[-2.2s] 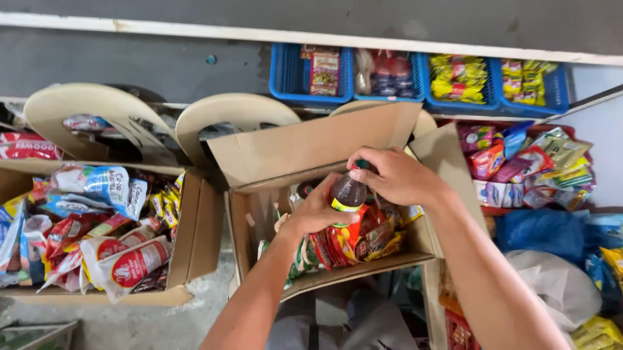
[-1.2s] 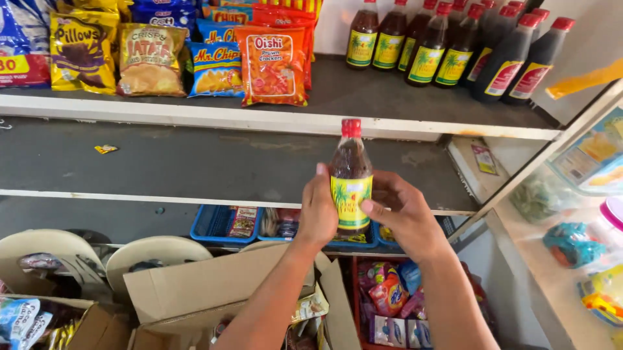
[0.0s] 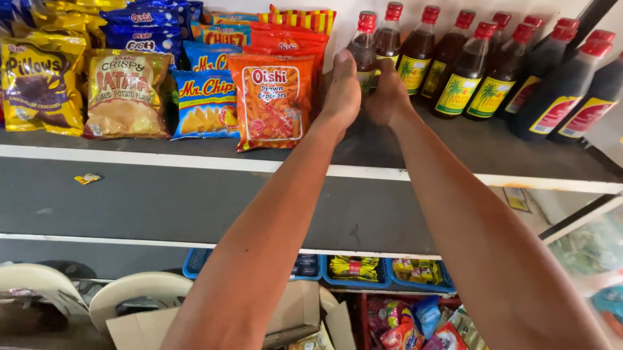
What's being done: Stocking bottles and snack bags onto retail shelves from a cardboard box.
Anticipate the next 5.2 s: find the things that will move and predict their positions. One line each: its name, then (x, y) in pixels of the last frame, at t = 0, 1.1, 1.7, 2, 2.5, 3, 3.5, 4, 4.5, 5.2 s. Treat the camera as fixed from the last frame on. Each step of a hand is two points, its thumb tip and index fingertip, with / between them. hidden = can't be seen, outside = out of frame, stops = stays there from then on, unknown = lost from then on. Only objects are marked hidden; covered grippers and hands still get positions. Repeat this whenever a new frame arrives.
red-capped vinegar bottle with yellow label: (362, 58) (351, 54) (348, 59) (347, 54) (349, 55) (348, 51) (351, 54) (341, 62) stops
left hand: (344, 55)/(347, 53) (341, 46)/(338, 45) (358, 56)/(323, 51) (361, 57)/(325, 60) (363, 92)/(325, 58) (357, 83)/(339, 70) (359, 81)/(340, 62) (390, 154)/(396, 143) (256, 260)/(263, 255) outside
right hand: (359, 97)/(372, 64) (367, 80)/(372, 80) (367, 91)/(389, 90) (375, 89)/(389, 88) (383, 99)/(417, 91) (393, 94)/(422, 86) (383, 98)/(396, 107) (397, 135)/(398, 156) (256, 255)/(265, 266) outside/(222, 335)

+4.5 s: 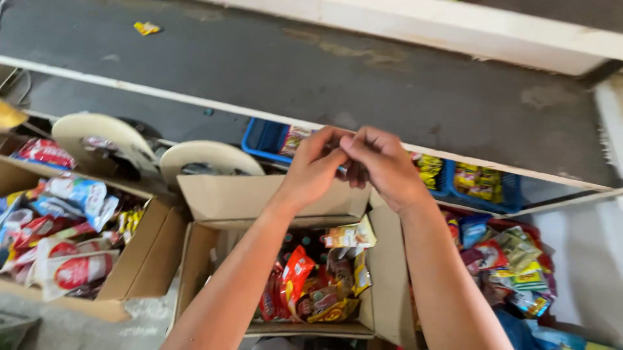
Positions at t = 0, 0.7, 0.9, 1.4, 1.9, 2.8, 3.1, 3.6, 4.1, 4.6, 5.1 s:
red-capped vinegar bottle with yellow label: hidden (263, 232) (263, 230) (254, 231) (268, 215) (506, 148) (532, 172) (600, 154) outside outside outside
left hand: (348, 145)/(354, 142) (238, 236)/(246, 239) (240, 235)/(250, 239) (243, 245)/(241, 226) (240, 255)/(278, 203) (484, 202)/(500, 152) (520, 272)/(551, 168) (591, 241)/(594, 157) outside/(621, 65) outside outside
right hand: (349, 138)/(356, 153) (265, 238)/(269, 225) (264, 241)/(267, 224) (257, 219)/(263, 214) (289, 164)/(285, 165) (509, 151)/(531, 121) (501, 170)/(538, 139) outside/(596, 117) outside outside outside

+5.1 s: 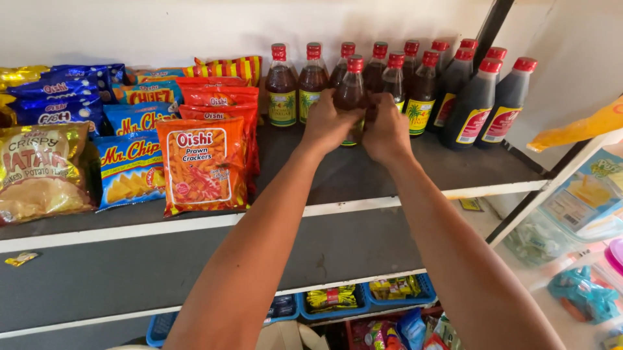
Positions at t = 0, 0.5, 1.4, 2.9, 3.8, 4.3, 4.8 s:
left hand: (359, 117)/(341, 97) (360, 125)/(330, 96) (365, 124)/(331, 94) outside/(199, 325) outside outside outside/(199, 349)
right hand: (354, 127)/(377, 96) (376, 129)/(409, 106) (374, 132)/(403, 118) (216, 319)/(195, 328) outside outside/(206, 348) outside/(195, 330)

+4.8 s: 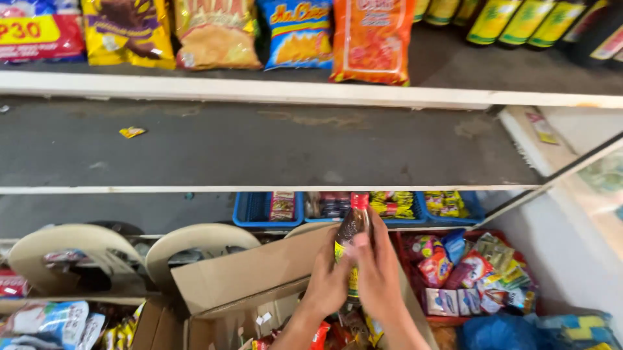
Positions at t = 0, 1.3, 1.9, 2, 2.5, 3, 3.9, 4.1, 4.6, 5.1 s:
red-capped vinegar bottle with yellow label: (352, 243) (466, 10) (427, 10) (423, 14) (432, 1) (436, 6) outside stops
left hand: (352, 243)/(355, 226) (451, 6)/(444, 14) (404, 15)/(409, 15) (399, 13)/(407, 12) outside/(406, 7) (475, 5)/(412, 9) (537, 80)/(524, 56) (519, 128)/(503, 107) (336, 227)/(333, 224) (302, 320)/(297, 313)
right hand: (356, 233)/(359, 208) (445, 33)/(460, 13) (422, 41)/(438, 17) (422, 46)/(438, 16) (414, 42)/(438, 9) (448, 11)/(424, 15) (490, 64)/(497, 54) (477, 103)/(485, 97) (345, 228)/(346, 224) (328, 320)/(326, 314)

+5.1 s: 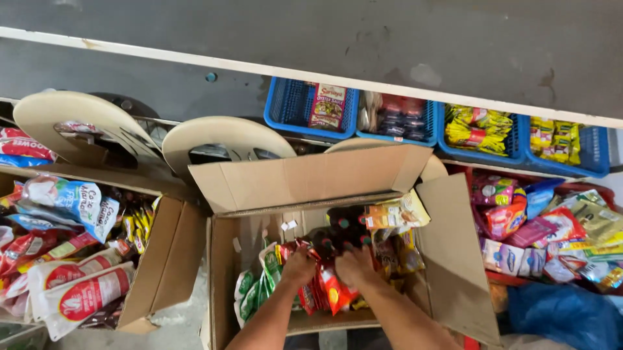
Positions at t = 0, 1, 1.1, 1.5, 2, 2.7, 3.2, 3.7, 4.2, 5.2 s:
red-capped vinegar bottle with yellow label: (324, 243) (320, 247) (327, 248) (406, 270) outside hidden hidden hidden hidden hidden
left hand: (310, 261)/(307, 251) (321, 267)/(317, 226) (330, 272)/(331, 230) (417, 278)/(426, 231) outside unknown
right hand: (338, 270)/(337, 261) (321, 244)/(327, 235) (326, 235)/(332, 225) (443, 215)/(432, 189) outside unknown

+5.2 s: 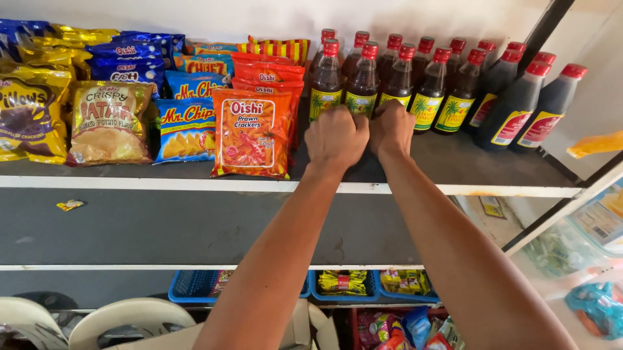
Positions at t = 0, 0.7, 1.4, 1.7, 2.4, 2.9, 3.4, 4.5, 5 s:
red-capped vinegar bottle with yellow label: hidden hidden hidden outside outside (262, 341) (374, 226) (481, 109) (486, 106)
left hand: (360, 118)/(347, 124) (382, 171)/(376, 126) (241, 336)/(235, 318) outside outside/(238, 346) outside/(277, 320) (336, 225)/(359, 216) (473, 129)/(474, 106) (473, 128)/(467, 109)
right hand: (371, 107)/(379, 115) (388, 140)/(377, 140) (258, 332)/(252, 336) outside outside/(251, 348) (276, 319)/(279, 303) (353, 282)/(375, 205) (472, 136)/(499, 107) (479, 135)/(498, 131)

